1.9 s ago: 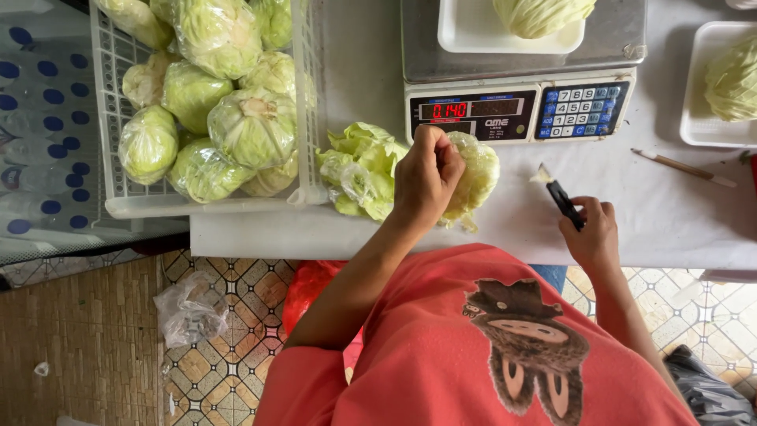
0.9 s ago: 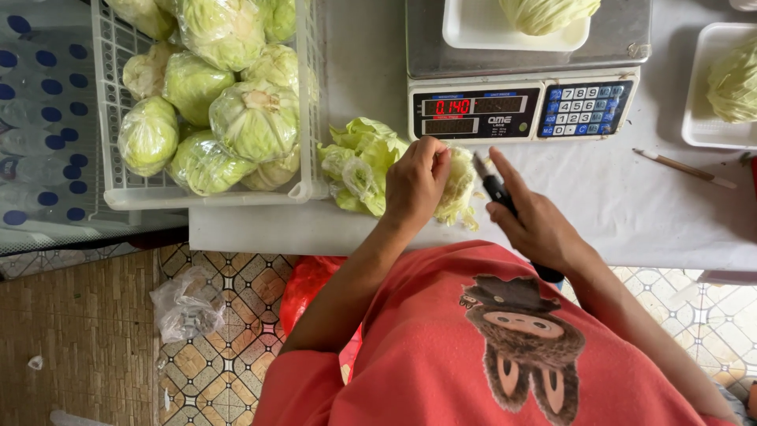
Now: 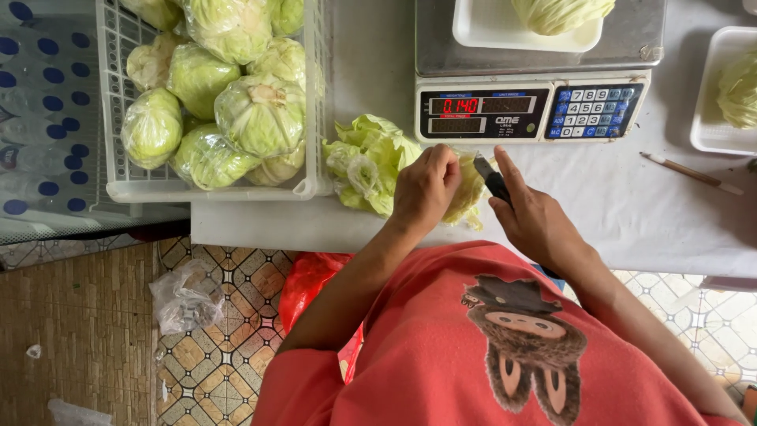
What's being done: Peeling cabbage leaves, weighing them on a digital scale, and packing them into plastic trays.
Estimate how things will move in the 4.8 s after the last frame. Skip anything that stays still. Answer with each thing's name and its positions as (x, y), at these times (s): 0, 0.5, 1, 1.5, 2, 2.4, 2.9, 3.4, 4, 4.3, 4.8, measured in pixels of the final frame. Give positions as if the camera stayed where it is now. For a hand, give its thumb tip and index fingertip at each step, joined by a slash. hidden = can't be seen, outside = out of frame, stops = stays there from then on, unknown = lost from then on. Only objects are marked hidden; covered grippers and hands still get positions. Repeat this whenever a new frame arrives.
black utility knife: (498, 191) (552, 207) (570, 203) stops
small flattened cabbage: (464, 185) (452, 184) (471, 169) (486, 183) (482, 192) (486, 201) (507, 186) (489, 163) (490, 164) (490, 163) (497, 174)
clear plastic wrap: (462, 175) (446, 174) (466, 161) (483, 181) (467, 186) (457, 195) (481, 180) (484, 168) (486, 172) (479, 167) (495, 186)
left hand: (454, 162)/(449, 174) (425, 163)/(424, 170) (451, 148)/(449, 149) (487, 174)/(492, 159) (435, 137)/(441, 144) (436, 142)/(439, 145) (471, 177)/(465, 172) (471, 171)/(470, 171) (474, 178)/(473, 180) (454, 158)/(456, 164) (478, 185)/(474, 182)
right hand: (497, 203)/(499, 150) (537, 207)/(534, 168) (535, 194)/(567, 158) (479, 201)/(488, 160) (474, 206)/(484, 172) (488, 211)/(487, 180) (510, 200)/(516, 160) (498, 186)/(518, 149) (499, 171)/(503, 172) (508, 176)/(510, 179) (542, 185)/(539, 183)

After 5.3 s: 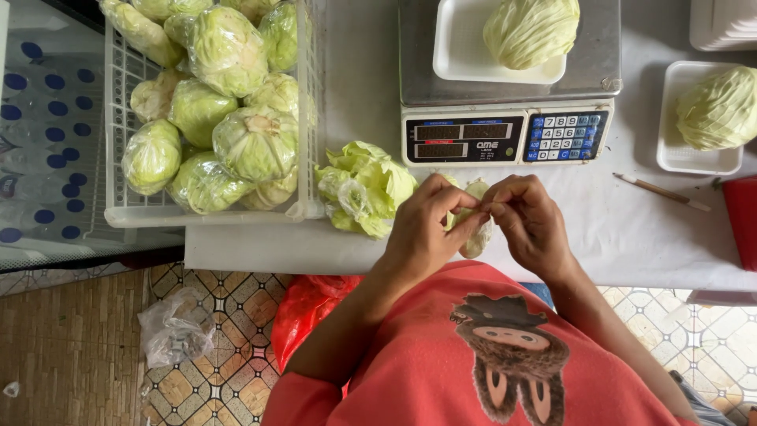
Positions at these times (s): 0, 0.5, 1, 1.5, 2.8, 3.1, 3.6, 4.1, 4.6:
small flattened cabbage: (473, 225) (506, 224) (523, 214) (505, 224) (462, 171) (461, 175) (426, 186) (448, 199) (477, 224)
clear plastic wrap: (475, 218) (508, 230) (529, 215) (506, 216) (469, 183) (470, 188) (426, 186) (452, 202) (496, 200)
left hand: (485, 214)/(476, 201) (502, 249)/(497, 246) (496, 266)/(489, 266) (502, 219)/(463, 166) (476, 189)/(440, 145) (487, 212)/(442, 151) (435, 212)/(408, 169) (462, 210)/(440, 166) (464, 258)/(483, 200)
right hand: (494, 203)/(500, 203) (525, 168)/(525, 176) (567, 118)/(556, 139) (536, 169)/(529, 178) (485, 197)/(490, 195) (489, 199)/(495, 200) (579, 155)/(581, 159) (467, 210)/(465, 202) (528, 159)/(525, 167)

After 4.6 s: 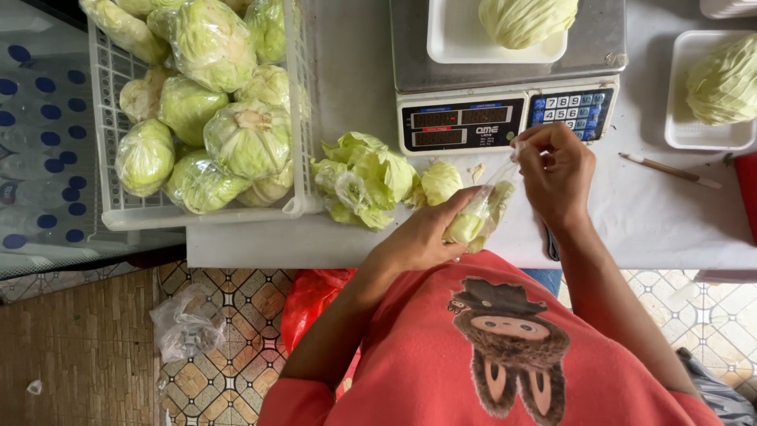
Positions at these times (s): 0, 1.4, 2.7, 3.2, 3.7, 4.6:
small flattened cabbage: (478, 215) (467, 201) (474, 182) (487, 183) (500, 189) (474, 170)
clear plastic wrap: (497, 189) (480, 193) (469, 182) (482, 181) (483, 183) (474, 170)
left hand: (465, 250)/(482, 190) (470, 221)/(464, 179) (459, 187)/(453, 177) (468, 190)/(463, 189) (454, 172)/(458, 182) (480, 179)/(465, 194)
right hand: (529, 145)/(526, 154) (495, 180)/(494, 180) (448, 224)/(493, 125) (450, 236)/(501, 130) (505, 235)/(495, 143) (470, 212)/(485, 151)

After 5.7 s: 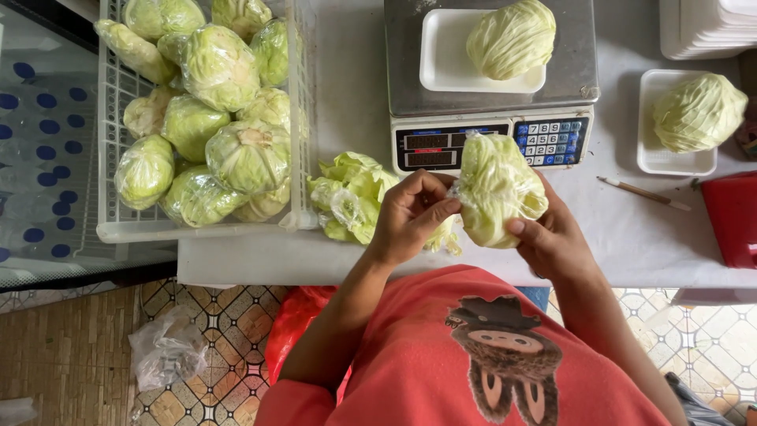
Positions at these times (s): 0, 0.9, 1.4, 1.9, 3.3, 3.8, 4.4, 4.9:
small flattened cabbage: (498, 189) (491, 214) (481, 225) (477, 229) (472, 213) (480, 201) (482, 204) (477, 225)
clear plastic wrap: (483, 192) (491, 211) (486, 218) (476, 217) (455, 190) (470, 186) (468, 184) (447, 195)
left hand: (459, 204)/(448, 203) (476, 200)/(466, 199) (491, 207)/(481, 213) (474, 204)/(467, 208) (446, 167)/(442, 170) (468, 197)/(456, 191) (455, 192)/(450, 194) (422, 185)/(424, 192)
right hand: (504, 221)/(510, 162) (477, 240)/(490, 166) (471, 240)/(474, 186) (474, 245)/(467, 184) (485, 251)/(483, 194) (489, 214)/(484, 177) (482, 207)/(480, 180) (487, 221)/(475, 197)

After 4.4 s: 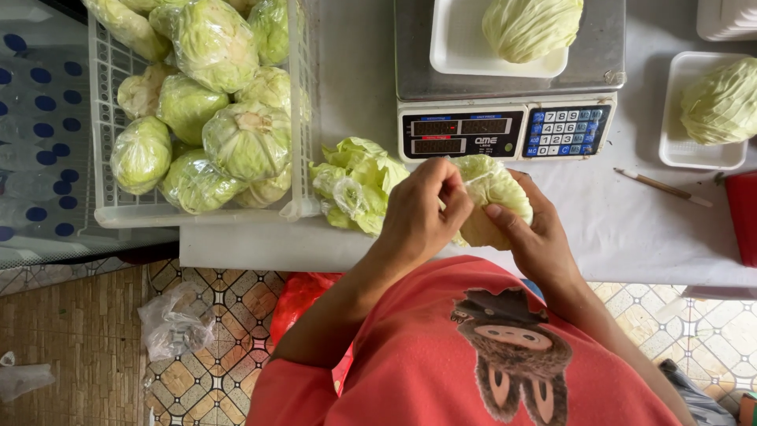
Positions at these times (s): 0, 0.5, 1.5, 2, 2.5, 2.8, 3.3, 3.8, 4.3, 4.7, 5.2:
small flattened cabbage: (490, 201) (483, 222) (472, 239) (555, 190) (571, 191) (540, 183) (499, 179) (468, 190) (432, 35) (455, 16) (457, 18)
wrinkled pale cabbage: (532, 25) (532, 25) (532, 25) (532, 25) (532, 25) (532, 25) (532, 25) (532, 25) (532, 25) (522, 14) outside
clear plastic wrap: (475, 181) (453, 191) (440, 195) (478, 197) (453, 272) (412, 226) (408, 226) (403, 225) stops
left hand: (461, 189)/(456, 191) (427, 180)/(428, 187) (424, 178)/(422, 180) (450, 188)/(448, 192) (455, 227)/(461, 221) (414, 207)/(411, 206) (455, 210)/(443, 169) (463, 204)/(451, 183) (426, 30)/(410, 24) (447, 7)/(434, 6) (448, 6)/(440, 8)
right hand: (490, 205)/(489, 175) (494, 219)/(482, 192) (474, 265)/(467, 215) (567, 188)/(529, 171) (531, 179)/(511, 167) (559, 177)/(513, 171) (505, 192)/(518, 159) (475, 213)/(501, 161) (537, 68)/(596, 20) (523, 74)/outside outside

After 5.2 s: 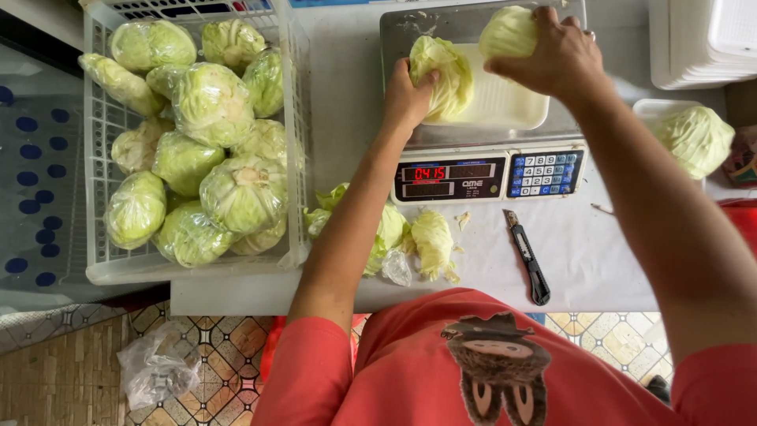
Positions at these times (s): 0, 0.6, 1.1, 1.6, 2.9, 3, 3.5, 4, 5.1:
small flattened cabbage: (441, 78) (447, 72) (458, 81) (456, 84) (456, 84) (456, 84) (458, 82) (483, 102) (657, 206)
wrinkled pale cabbage: (513, 38) (522, 44) (511, 75) (519, 78) (519, 78) (519, 78) (517, 74) (538, 140) (659, 268)
white foam tray: (486, 88) (486, 88) (486, 88) (486, 88) (486, 88) (486, 88) (488, 93) (511, 130) (673, 242)
left hand: (433, 69)/(426, 69) (439, 65)/(428, 65) (458, 76)/(440, 66) (389, 69)/(377, 57) (382, 227)/(370, 198) (396, 235)/(371, 196) (439, 103)/(404, 97) (472, 116)/(450, 93) (690, 230)/(628, 192)
right hand: (486, 67)/(538, 16) (494, 76)/(552, 35) (475, 97)/(549, 56) (559, 121)/(614, 98) (422, 240)/(438, 202) (477, 194)/(476, 188) (542, 59)/(532, 81) (556, 146)/(556, 147) (737, 260)/(702, 247)

